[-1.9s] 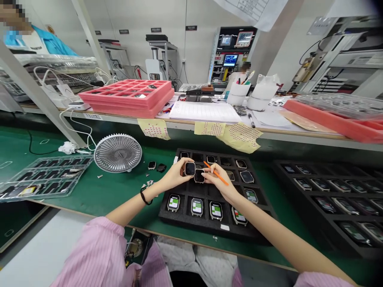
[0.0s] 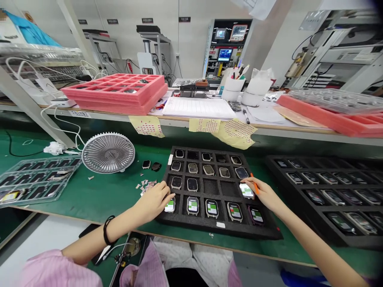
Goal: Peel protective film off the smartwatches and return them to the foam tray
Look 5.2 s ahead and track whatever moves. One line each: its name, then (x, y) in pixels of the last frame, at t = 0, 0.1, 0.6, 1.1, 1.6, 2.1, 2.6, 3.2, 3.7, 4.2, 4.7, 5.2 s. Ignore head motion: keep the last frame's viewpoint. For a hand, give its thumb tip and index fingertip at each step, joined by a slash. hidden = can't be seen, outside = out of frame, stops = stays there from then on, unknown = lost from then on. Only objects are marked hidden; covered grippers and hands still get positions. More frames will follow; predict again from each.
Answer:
lit-screen silver smartwatch: (247, 190) (247, 186) (239, 163) (223, 159) (217, 159) stops
lit-screen silver smartwatch: (170, 205) (170, 205) (173, 205) (205, 161) (205, 163) (206, 164) (206, 163) (205, 163) (206, 163) (206, 161) stops
orange pry stick: (255, 185) (258, 180) (247, 172) (236, 165) (226, 158) stops
left hand: (173, 194)/(169, 201) (171, 193)/(170, 201) (172, 196)/(178, 198) (205, 154)/(207, 155) (208, 158)/(207, 158) (209, 161)/(209, 158) (209, 161)/(208, 158) (207, 159)/(209, 157) (207, 159)/(208, 157) (208, 161)/(208, 156) (208, 159)/(207, 154) (210, 163)/(208, 155)
right hand: (245, 181)/(242, 184) (247, 175)/(243, 177) (241, 156)/(236, 158) (223, 152)/(221, 153) (216, 163)/(215, 154) (220, 158)/(216, 157) (219, 159)/(215, 157) (218, 162)/(214, 156) (218, 161)/(215, 157) (219, 160)/(216, 156) (216, 165)/(215, 155) (218, 162)/(216, 155)

